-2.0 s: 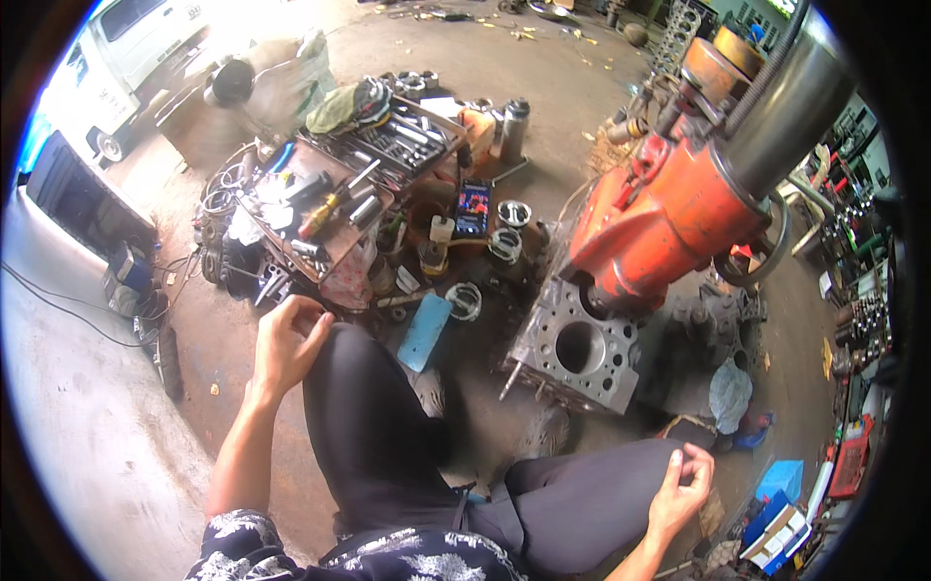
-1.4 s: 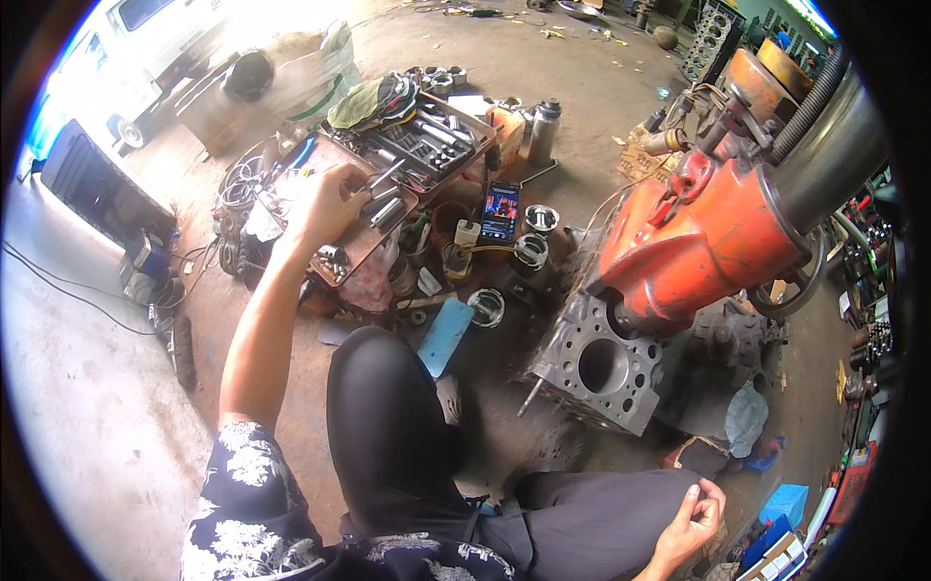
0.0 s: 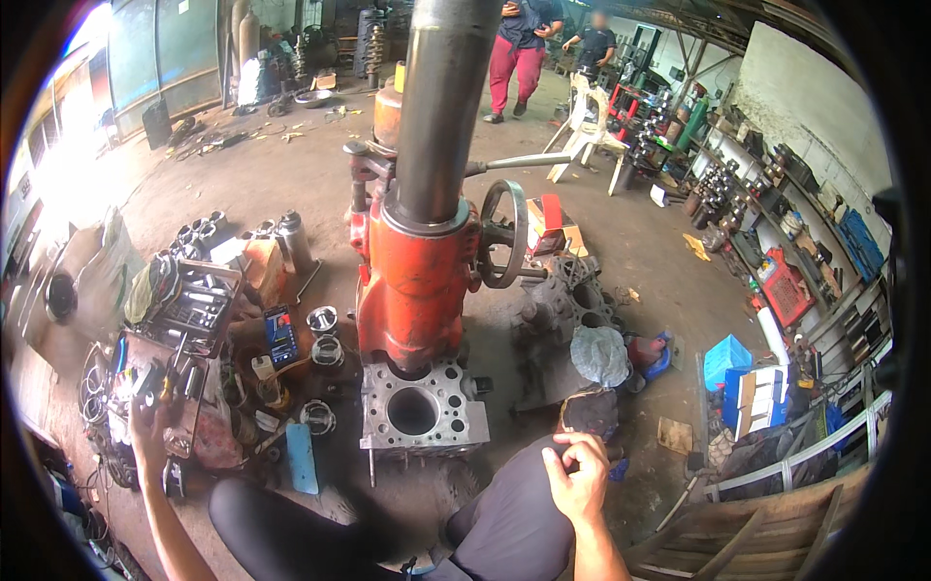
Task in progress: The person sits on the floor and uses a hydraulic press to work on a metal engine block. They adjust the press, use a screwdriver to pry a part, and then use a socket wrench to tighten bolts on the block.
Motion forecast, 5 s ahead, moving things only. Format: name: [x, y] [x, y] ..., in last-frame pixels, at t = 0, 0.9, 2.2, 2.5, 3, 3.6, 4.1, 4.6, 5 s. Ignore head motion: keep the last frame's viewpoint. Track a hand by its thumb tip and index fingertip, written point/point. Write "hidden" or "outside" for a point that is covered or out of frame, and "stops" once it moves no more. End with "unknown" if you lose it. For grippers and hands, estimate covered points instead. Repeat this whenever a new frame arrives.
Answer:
metal tool-setting micrometer: hidden hidden [285, 377] [379, 474] [386, 417] [386, 416] [395, 409] [392, 417] [389, 420]
cylindrical steel cutter holder: hidden hidden hidden hidden [340, 378] [356, 387] [374, 395] stops
left hand: [161, 407]/[154, 397] [188, 277]/[189, 291] [266, 321]/[265, 331] [390, 429]/[376, 415] [348, 390]/[343, 384] [361, 394]/[354, 390] [382, 403]/[370, 397] stops
right hand: [546, 453]/[567, 466] [555, 440]/[576, 459] [324, 402]/[328, 369] [352, 446]/[349, 443] [364, 436]/[376, 427] [365, 436]/[375, 424] [373, 433]/[382, 418] [370, 436]/[386, 425] [368, 440]/[383, 427]

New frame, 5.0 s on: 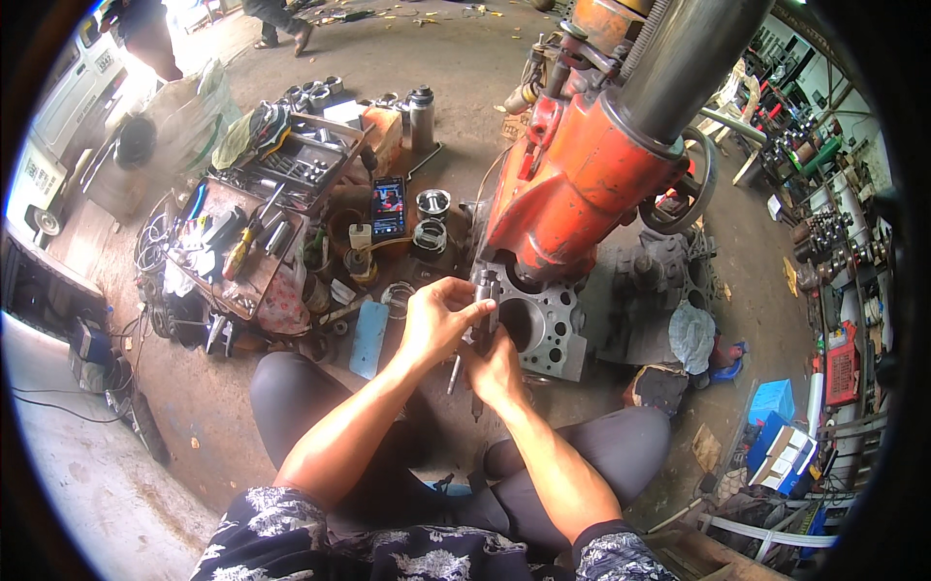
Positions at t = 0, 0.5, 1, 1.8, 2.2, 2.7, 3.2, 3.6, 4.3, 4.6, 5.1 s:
metal tool-setting micrometer: [486, 327] [484, 329] [482, 335] [451, 305] [442, 304] [438, 306] [435, 312] [435, 313] [437, 311] [441, 307] [442, 306]
cylindrical steel cutter holder: [484, 292] [485, 293] [487, 294] [439, 250] [429, 242] stops
left hand: [490, 305]/[474, 294] [493, 306]/[472, 295] [491, 303]/[474, 292] [426, 241]/[444, 229] [407, 232]/[439, 214] [399, 224]/[438, 204] [387, 224]/[436, 202] [386, 223]/[436, 202] [388, 225]/[433, 203] [395, 228]/[429, 205] [397, 229]/[431, 201]
right hand: [457, 342]/[475, 332] [457, 342]/[478, 330] [455, 344]/[463, 336] [471, 345]/[460, 356] [460, 356]/[452, 367] [474, 357]/[440, 373] [472, 361]/[435, 381] [470, 361]/[436, 382] [476, 360]/[437, 382] [486, 357]/[447, 381] [478, 368]/[458, 383]

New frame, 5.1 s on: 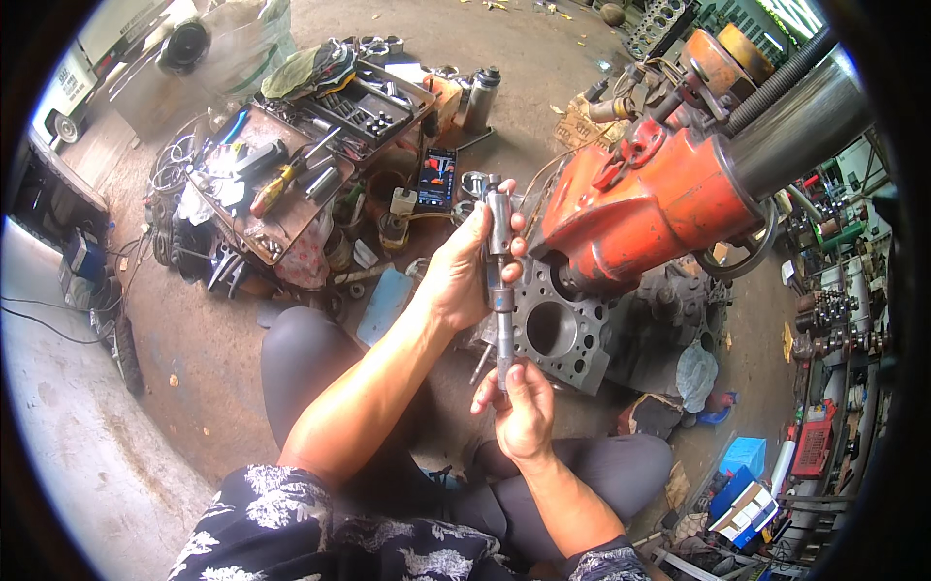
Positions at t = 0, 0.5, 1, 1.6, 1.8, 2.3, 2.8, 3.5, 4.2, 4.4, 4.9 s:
metal tool-setting micrometer: [500, 296] [506, 294] [506, 296] [504, 299] [502, 301] [501, 304] [502, 306] [553, 311] [557, 310] [554, 308] [542, 323]
cylindrical steel cutter holder: [499, 222] [504, 221] [502, 222] [499, 219] [496, 221] [497, 222] [497, 222] [531, 300] [528, 339] [527, 334] [503, 296]
left hand: [476, 205]/[509, 185] [483, 206]/[510, 183] [477, 204]/[512, 185] [466, 195]/[514, 177] [463, 194]/[514, 174] [461, 195]/[516, 175] [464, 193]/[518, 175] [565, 315]/[568, 283] [531, 345]/[548, 329] [540, 342]/[546, 328] [538, 312]/[524, 309]
right hand: [520, 367]/[493, 377] [521, 364]/[498, 371] [533, 362]/[497, 377] [535, 363]/[491, 390] [533, 365]/[489, 392] [530, 371]/[489, 395] [530, 370]/[488, 398] [505, 354]/[507, 352] [519, 341]/[518, 334] [515, 343]/[515, 337] [508, 334]/[510, 327]

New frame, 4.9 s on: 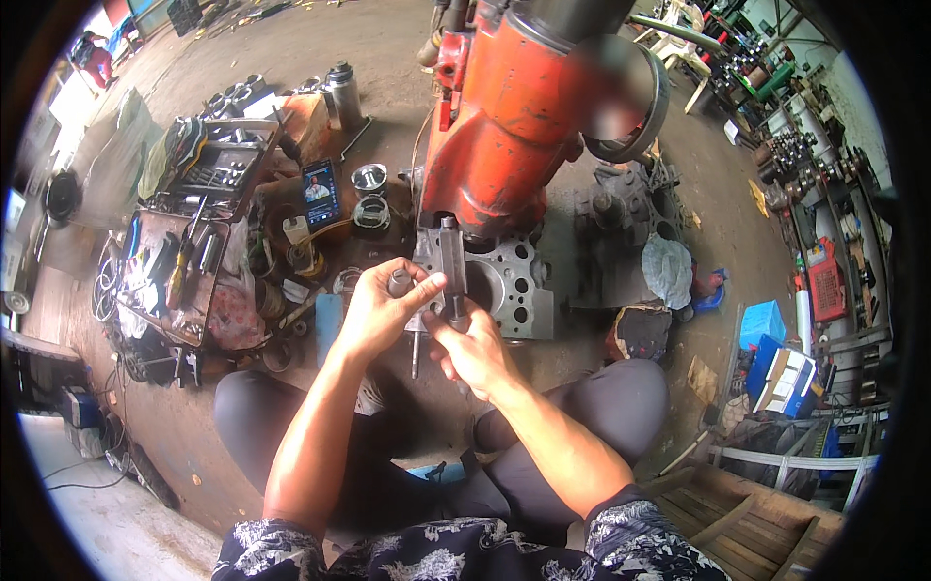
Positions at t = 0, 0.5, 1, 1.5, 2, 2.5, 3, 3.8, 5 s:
metal tool-setting micrometer: [455, 290] [439, 298] [433, 305] [456, 275] [456, 268] [457, 268] [456, 270] [448, 275] [445, 298]
cylindrical steel cutter holder: [400, 282] [392, 273] [381, 257] [432, 301] [430, 303] [431, 302] [430, 300] [419, 303] [406, 272]
left hand: [441, 283]/[429, 285] [438, 284]/[424, 278] [425, 258]/[408, 252] [458, 295]/[453, 282] [462, 308]/[454, 293] [464, 311]/[458, 297] [464, 312]/[455, 301] [456, 307]/[448, 301] [452, 283]/[428, 282]
right hand: [423, 316]/[430, 306] [414, 332]/[419, 326] [415, 341]/[421, 336] [432, 323]/[435, 315] [434, 324]/[440, 306] [435, 325]/[439, 304] [436, 324]/[440, 306] [430, 320]/[437, 315] [431, 343]/[434, 331]

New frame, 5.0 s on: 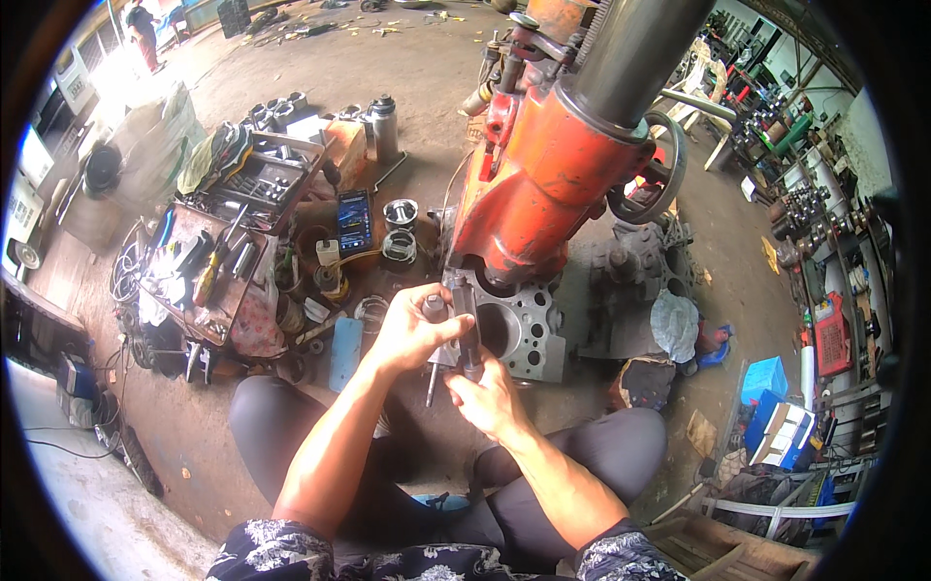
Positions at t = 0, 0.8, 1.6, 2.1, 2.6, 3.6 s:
metal tool-setting micrometer: [467, 334] [495, 326] [521, 316] [529, 310] [531, 309] [523, 312]
cylindrical steel cutter holder: [435, 306] [433, 298] [462, 351] [469, 349] [474, 351] hidden
left hand: [476, 321]/[453, 318] [458, 302]/[432, 294] [469, 365]/[473, 339] [480, 364]/[475, 341] [470, 366]/[479, 340] [457, 361]/[477, 339]
right hand: [449, 375]/[452, 364] [464, 362]/[471, 360] [483, 346]/[499, 341] [492, 338]/[507, 337] stops

